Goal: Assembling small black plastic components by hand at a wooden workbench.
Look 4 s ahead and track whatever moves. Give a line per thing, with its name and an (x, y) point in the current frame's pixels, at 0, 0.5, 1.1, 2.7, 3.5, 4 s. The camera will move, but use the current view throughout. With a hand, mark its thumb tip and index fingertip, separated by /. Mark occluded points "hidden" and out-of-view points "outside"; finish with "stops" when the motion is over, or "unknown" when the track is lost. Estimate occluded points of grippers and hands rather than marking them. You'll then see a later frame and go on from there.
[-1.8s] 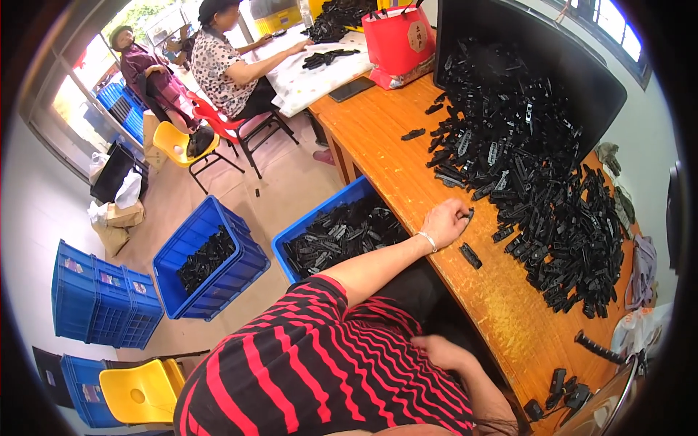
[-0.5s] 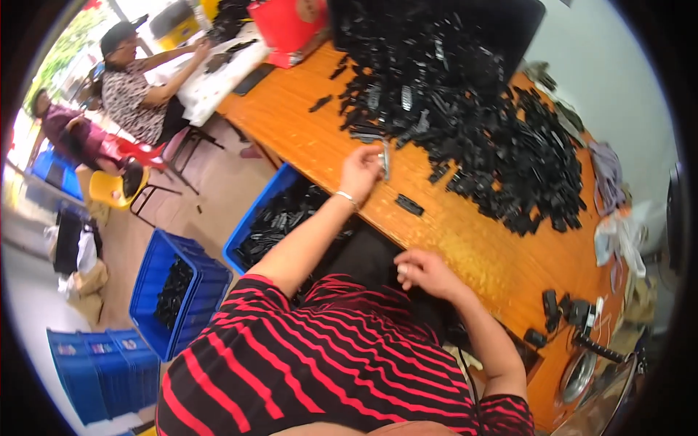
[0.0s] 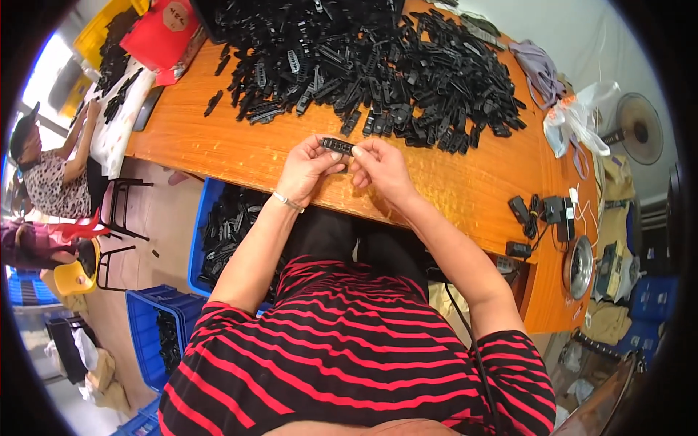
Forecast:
black plastic clip lever: (338, 146) (334, 159) (331, 163) hidden hidden hidden
black plastic clip lever: hidden hidden hidden (283, 116) (313, 139) (324, 146)
black plastic clip base: (350, 122) (350, 122) (350, 122) (319, 152) (316, 153) (324, 154)
left hand: (336, 151)/(335, 140) (326, 152)/(323, 150) (325, 156)/(318, 158) (285, 129)/(281, 122) (303, 127)/(300, 121) (316, 138)/(311, 139)
right hand: (356, 148)/(352, 148) (341, 156)/(348, 160) (337, 162)/(353, 165) (322, 158)/(327, 151) (324, 138)/(323, 137) (332, 145)/(338, 150)

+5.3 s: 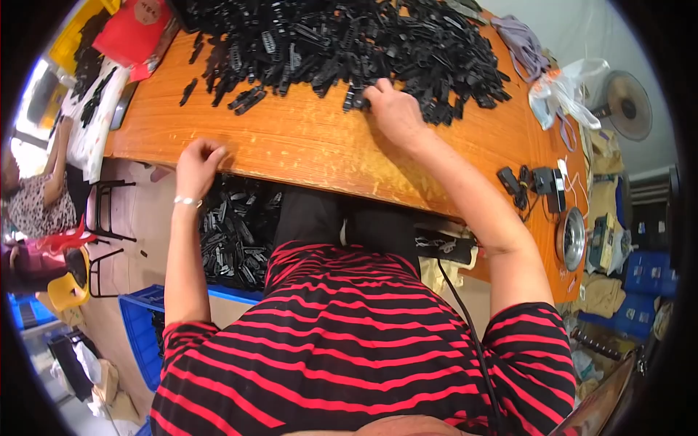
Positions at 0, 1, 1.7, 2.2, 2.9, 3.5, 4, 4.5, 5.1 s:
black plastic clip lever: hidden (293, 113) (300, 129) (294, 138) hidden hidden hidden hidden hidden
black plastic clip base: (365, 100) (301, 134) (300, 137) (294, 144) hidden hidden hidden hidden hidden
black plastic clip lever: hidden hidden hidden hidden (276, 79) (297, 107) (304, 128) stops
black plastic clip base: hidden (369, 119) (369, 119) (369, 119) (320, 133) (301, 139) stops
left hand: (223, 147)/(218, 149) (277, 111)/(279, 111) (288, 125)/(282, 128) (282, 137)/(273, 140) (275, 96)/(278, 86) (291, 106)/(286, 106) (294, 123)/(290, 123) stops
right hand: (374, 106)/(372, 100) (297, 117)/(297, 99) (306, 124)/(316, 127) (304, 138)/(320, 136) (325, 141)/(332, 127) (307, 119)/(309, 105) (308, 124)/(320, 131) (307, 130)/(322, 134) (305, 134)/(329, 143)

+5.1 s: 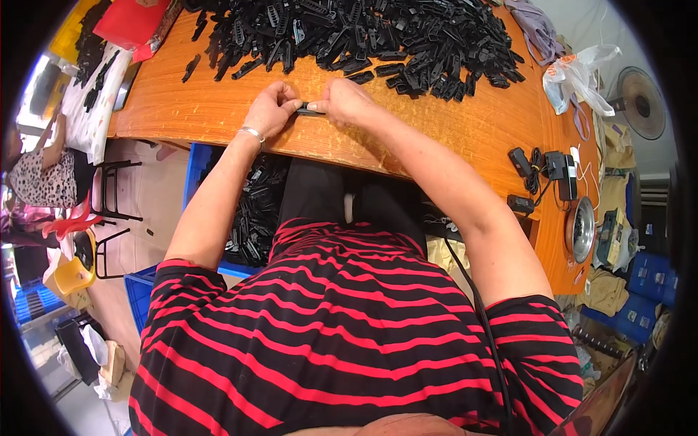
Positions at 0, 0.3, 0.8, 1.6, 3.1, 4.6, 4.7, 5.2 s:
black plastic clip lever: (308, 106) (285, 145) hidden hidden hidden hidden hidden hidden
black plastic clip base: (309, 112) (285, 151) hidden hidden hidden hidden hidden hidden
black plastic clip lever: hidden hidden (286, 59) (285, 76) (307, 101) hidden hidden hidden
black plastic clip base: (360, 77) (360, 77) (332, 90) (300, 109) (308, 108) hidden hidden hidden
black plastic clip base: hidden hidden hidden hidden hidden (349, 79) (347, 83) (306, 109)
left hand: (297, 100)/(291, 101) (267, 142)/(262, 143) (293, 69)/(279, 57) (287, 81)/(280, 79) (298, 95)/(292, 99) (295, 81)/(284, 76) (294, 87)/(284, 82) (291, 94)/(278, 79)
right hand: (309, 108)/(334, 117) (321, 114)/(336, 113) (339, 98)/(342, 91) (295, 89)/(297, 84) (313, 97)/(322, 102) (354, 86)/(356, 74) (352, 87)/(356, 76) (309, 109)/(314, 98)

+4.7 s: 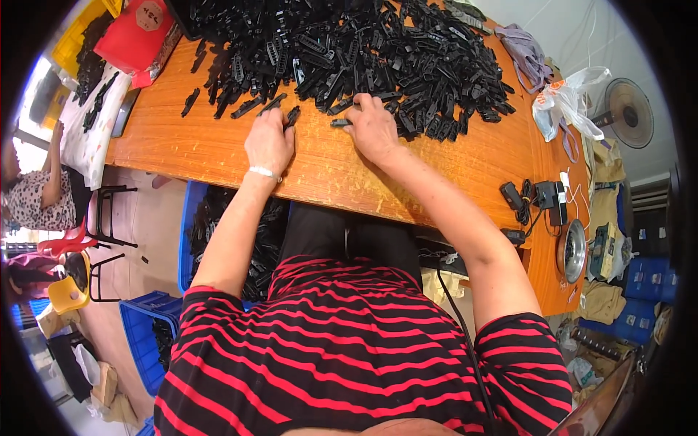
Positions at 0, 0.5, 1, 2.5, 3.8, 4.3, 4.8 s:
black plastic clip lever: (291, 118) (286, 125) (287, 125) (300, 154) hidden hidden hidden
black plastic clip base: (342, 122) (303, 150) (306, 153) (300, 160) hidden hidden hidden
left hand: (291, 126)/(281, 121) (288, 134)/(275, 119) (301, 117)/(291, 119) (284, 152)/(275, 156) (314, 135)/(307, 127) stops
right hand: (348, 127)/(351, 115) (306, 149)/(311, 138) (303, 139)/(302, 127) (315, 152)/(327, 154) (411, 102)/(419, 100) (594, 178)/(594, 184) (583, 145)/(586, 142)

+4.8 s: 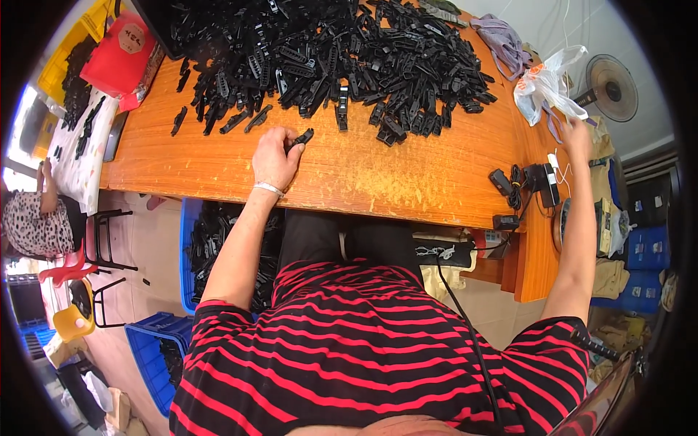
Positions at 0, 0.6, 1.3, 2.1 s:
black plastic clip lever: (302, 138) (299, 140) (298, 136) (315, 149)
black plastic clip base: (341, 117) (339, 114) (315, 155) (316, 157)
right hand: (564, 121)/(568, 118) (333, 129)/(353, 118) (327, 160)/(330, 146) (324, 144)/(333, 148)

